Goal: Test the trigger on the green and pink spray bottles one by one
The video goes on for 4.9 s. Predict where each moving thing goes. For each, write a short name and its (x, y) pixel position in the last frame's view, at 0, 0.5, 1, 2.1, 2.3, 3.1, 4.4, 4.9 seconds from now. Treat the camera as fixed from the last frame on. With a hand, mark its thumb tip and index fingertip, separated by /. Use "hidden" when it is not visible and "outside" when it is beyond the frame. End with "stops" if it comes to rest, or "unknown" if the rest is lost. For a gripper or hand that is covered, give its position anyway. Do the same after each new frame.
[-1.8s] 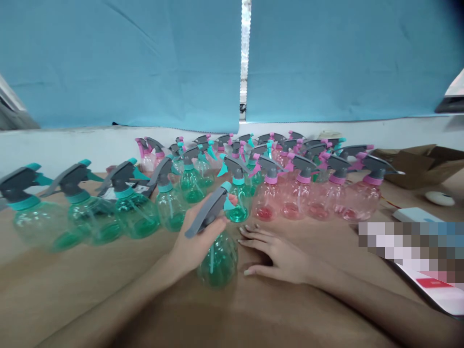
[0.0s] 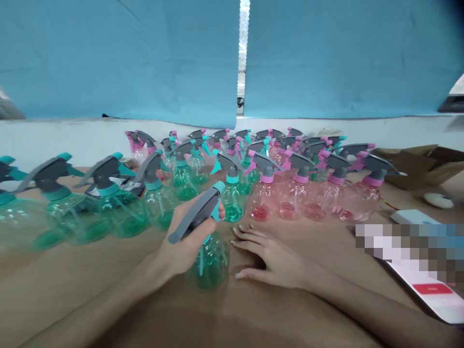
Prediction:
green spray bottle: hidden (208, 247) (208, 247) (205, 247) (206, 248) (206, 247) (204, 250) (200, 256)
right hand: (241, 284)/(231, 242) (242, 281)/(231, 243) (242, 281)/(232, 242) (243, 281)/(232, 243) (242, 282)/(232, 243) (242, 278)/(232, 242) (241, 279)/(232, 243) (199, 273)/(214, 226)

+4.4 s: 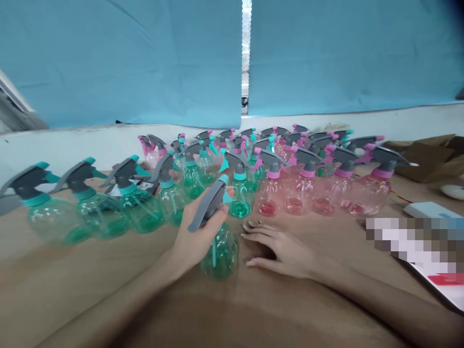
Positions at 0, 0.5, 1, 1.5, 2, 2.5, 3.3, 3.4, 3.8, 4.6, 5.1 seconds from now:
green spray bottle: (218, 238) (216, 242) (204, 237) (203, 207) (202, 197) (202, 190) stops
green spray bottle: (241, 190) (241, 190) (241, 190) (241, 190) (241, 190) (241, 190) (238, 191) (238, 191) (243, 216) (221, 240) (219, 240)
left hand: (226, 205)/(232, 192) (230, 206)/(232, 193) (197, 245)/(187, 208) (187, 250)/(191, 241) (187, 248)/(190, 243) (188, 247)/(191, 240) (188, 246)/(190, 239) (189, 246)/(191, 239) (232, 218)/(218, 192) (230, 212)/(238, 195) (228, 218)/(236, 211)
right hand: (252, 268)/(242, 236) (214, 260)/(225, 218) (202, 244)/(215, 217) (197, 211)/(212, 193) (196, 200)/(211, 186) (217, 202)/(223, 189) (230, 194)/(243, 179) (229, 195)/(243, 179) (233, 224)/(250, 206) (244, 264)/(240, 235) (246, 272)/(239, 229)

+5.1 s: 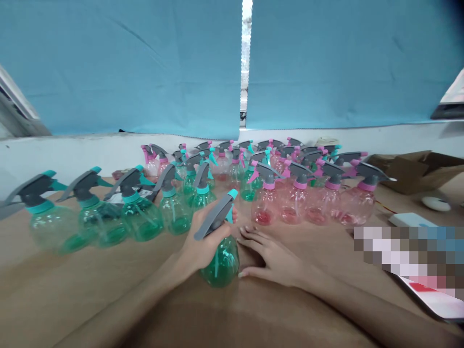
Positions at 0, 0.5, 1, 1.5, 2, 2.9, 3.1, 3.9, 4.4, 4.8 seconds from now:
right hand: (244, 281)/(238, 238) (245, 272)/(237, 238) (245, 267)/(237, 239) stops

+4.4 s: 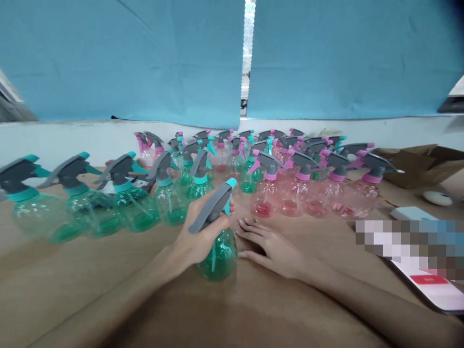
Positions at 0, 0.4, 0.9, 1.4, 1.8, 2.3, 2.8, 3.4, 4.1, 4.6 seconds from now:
left hand: (229, 217)/(234, 213) (227, 215)/(233, 207) (227, 215)/(234, 205) (228, 213)/(233, 204) (228, 216)/(234, 210) (228, 215)/(234, 202) (230, 213)/(234, 203) (230, 213)/(235, 201) (229, 215)/(234, 209) (229, 214)/(233, 206)

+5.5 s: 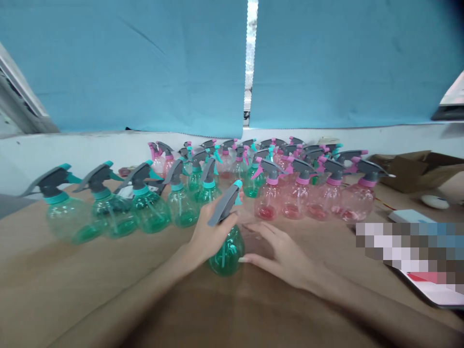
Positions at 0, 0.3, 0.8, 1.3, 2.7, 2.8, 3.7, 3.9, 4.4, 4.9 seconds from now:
green spray bottle: (225, 238) (230, 238) (239, 211) (241, 199) (241, 197) (241, 197) (242, 190) stops
pink spray bottle: (268, 194) (268, 194) (268, 194) (268, 194) (268, 194) (268, 194) (274, 193) (274, 193) (281, 202) (301, 238)
left hand: (237, 213)/(244, 197) (247, 213)/(241, 188) (218, 235)/(220, 229) (215, 238)/(220, 236) (216, 237)/(220, 230) (216, 237)/(220, 230) (223, 236)/(226, 232) (232, 239)/(235, 233) (254, 229)/(254, 221) (282, 214)/(272, 192)
right hand: (245, 261)/(243, 229) (222, 256)/(231, 222) (231, 221)/(243, 202) (236, 205)/(246, 188) (234, 202)/(243, 182) (234, 201)/(243, 182) (275, 197)/(278, 190) (267, 192)/(277, 183) (264, 203)/(277, 190) (262, 265)/(275, 228)

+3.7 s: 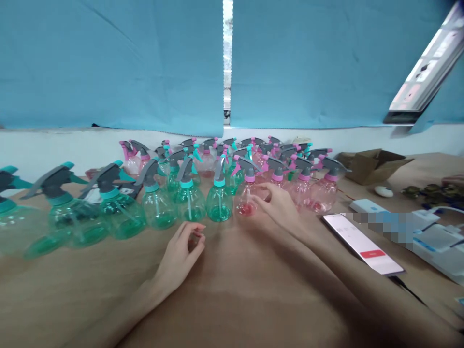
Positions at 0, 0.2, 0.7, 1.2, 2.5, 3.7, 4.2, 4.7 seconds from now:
pink spray bottle: (247, 191) (248, 191) (253, 200) (261, 231) (275, 229) (238, 228) (238, 223) (239, 224)
left hand: (202, 237)/(204, 232) (210, 239)/(213, 233) (231, 227)/(231, 220) (256, 211)/(247, 191) (259, 209)/(259, 184) (231, 220)/(234, 215) (236, 216)/(241, 201) (236, 213)/(240, 201)
right hand: (252, 195)/(255, 188) (245, 191)/(254, 182) (242, 201)/(255, 188) (236, 261)/(251, 225) (366, 247)/(396, 234) (246, 245)/(238, 229) (248, 244)/(241, 228) (251, 242)/(244, 227)

